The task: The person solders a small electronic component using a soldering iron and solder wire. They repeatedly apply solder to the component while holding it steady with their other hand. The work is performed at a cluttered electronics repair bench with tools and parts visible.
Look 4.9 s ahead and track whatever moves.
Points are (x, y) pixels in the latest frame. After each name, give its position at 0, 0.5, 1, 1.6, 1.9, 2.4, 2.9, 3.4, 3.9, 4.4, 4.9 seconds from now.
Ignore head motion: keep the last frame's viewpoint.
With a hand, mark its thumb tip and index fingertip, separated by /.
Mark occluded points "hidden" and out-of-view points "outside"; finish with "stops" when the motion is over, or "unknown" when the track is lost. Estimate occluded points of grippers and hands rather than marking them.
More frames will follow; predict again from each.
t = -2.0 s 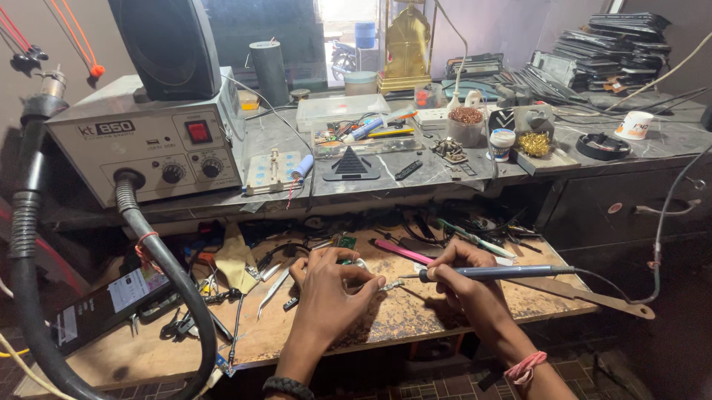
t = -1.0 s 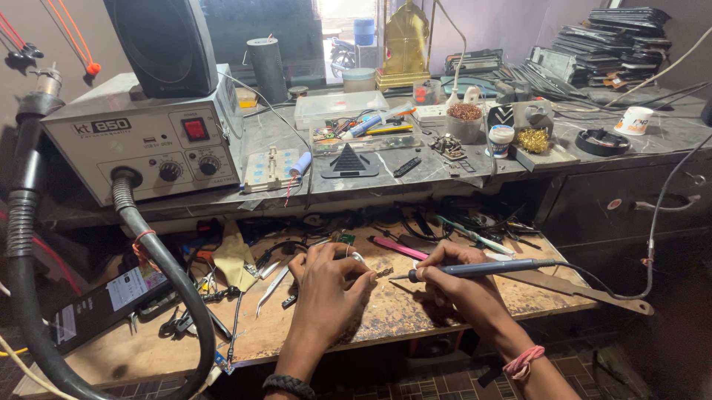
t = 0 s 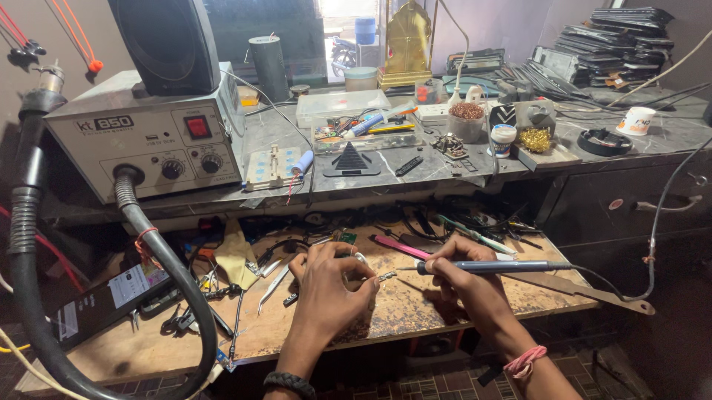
right hand: (430, 262)/(434, 269) (425, 266)/(423, 261) (422, 278)/(419, 271) (422, 279)/(418, 274) (420, 280)/(416, 274) (422, 279)/(419, 274) (423, 279)/(420, 276) (423, 280)/(422, 277) (423, 268)/(424, 269) stops

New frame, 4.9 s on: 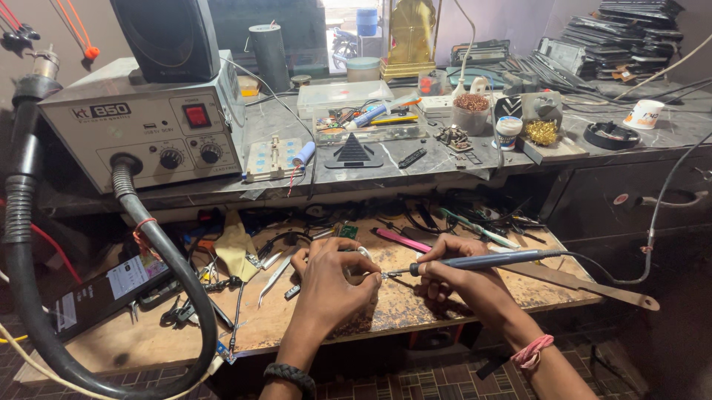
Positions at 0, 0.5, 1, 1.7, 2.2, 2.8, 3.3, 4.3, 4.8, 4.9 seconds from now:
blue soldering iron: (485, 261) (485, 261) (487, 260) (485, 261) (486, 259) (486, 260) (499, 257) (490, 259) stops
small circuit board: (392, 274) (392, 275) (391, 274) (391, 275) (391, 274) (390, 275) (392, 273) (390, 274) (373, 244) (364, 238)
solder wire spool: (362, 253) (362, 253) (361, 254) (361, 254) (361, 253) (362, 253) (361, 255) (360, 254) (347, 257) (350, 260)
left hand: (376, 282)/(376, 273) (376, 283)/(376, 274) (377, 283)/(375, 274) (377, 282)/(377, 273) (377, 283)/(375, 275) (375, 282)/(375, 273) (377, 283)/(375, 274) (377, 282)/(375, 273) (362, 251)/(359, 249) (351, 247)/(349, 243)
right hand: (423, 266)/(423, 267) (423, 267)/(425, 268) (424, 264)/(423, 265) (423, 265)/(425, 267) (426, 264)/(425, 266) (424, 265)/(424, 267) (441, 249)/(439, 254) (427, 260)/(429, 264) (432, 247)/(429, 248) (430, 250)/(429, 254)

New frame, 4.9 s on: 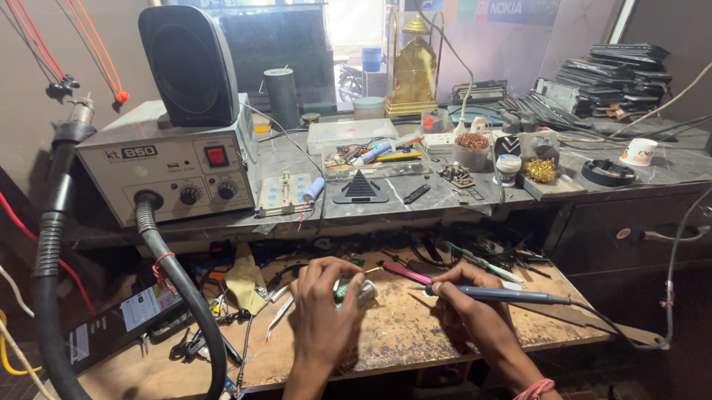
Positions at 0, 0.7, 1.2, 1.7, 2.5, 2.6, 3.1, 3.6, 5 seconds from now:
small circuit board: (372, 270) (369, 262) hidden hidden (397, 311) (395, 312) (396, 310) (397, 316) (398, 315)
left hand: (359, 279)/(357, 275) (356, 271)/(354, 261) (342, 260)/(346, 255) (361, 257)/(358, 253) (389, 315)/(377, 307) (383, 314)/(374, 311) (380, 320)/(380, 312) (381, 315)/(379, 300) (386, 321)/(382, 317)
right hand: (436, 282)/(435, 287) (440, 287)/(437, 287) (438, 287)/(435, 289) (440, 286)/(434, 287) (441, 284)/(431, 281) (440, 289)/(429, 287) (441, 291)/(434, 298) (447, 290)/(440, 299) (442, 295)/(439, 302)

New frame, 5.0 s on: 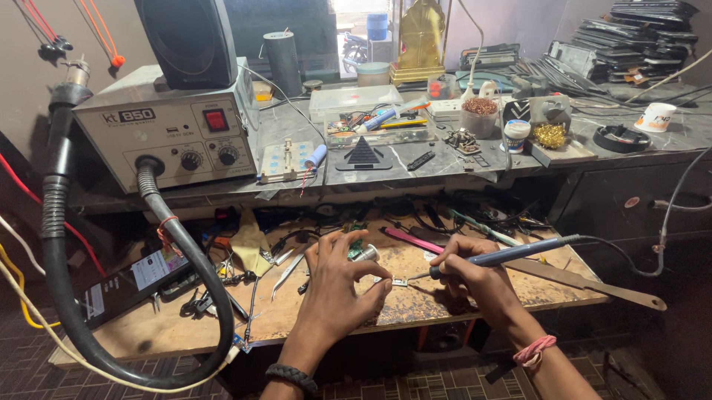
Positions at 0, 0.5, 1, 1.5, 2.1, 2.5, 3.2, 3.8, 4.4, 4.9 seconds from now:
right hand: (444, 262)/(440, 270) (443, 260)/(443, 272) (444, 261)/(442, 271) (438, 259)/(435, 266) (451, 239)/(448, 239) (448, 244)/(444, 240) (453, 237)/(453, 236) (449, 244)/(445, 239) stops

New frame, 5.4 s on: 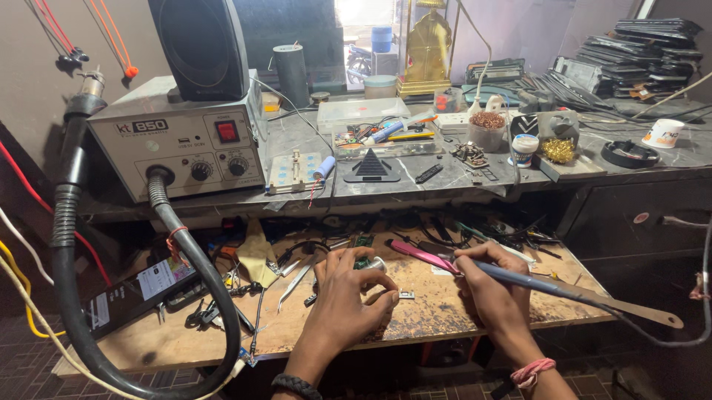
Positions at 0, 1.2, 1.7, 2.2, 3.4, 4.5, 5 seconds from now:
blue soldering iron: (512, 278) (500, 283) (497, 283) (511, 277) (514, 278) (503, 278) (512, 278)

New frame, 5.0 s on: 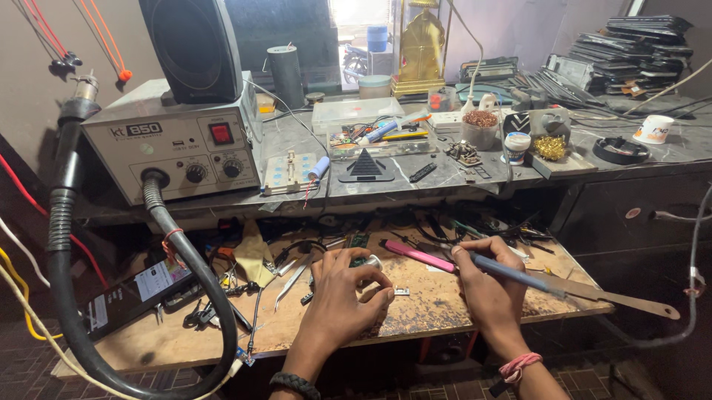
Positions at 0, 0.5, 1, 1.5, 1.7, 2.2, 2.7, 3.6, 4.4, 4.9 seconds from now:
blue soldering iron: (507, 273) (498, 280) (492, 274) (492, 274) (487, 277) (488, 279) (483, 281) (483, 281) (497, 280) (492, 283)

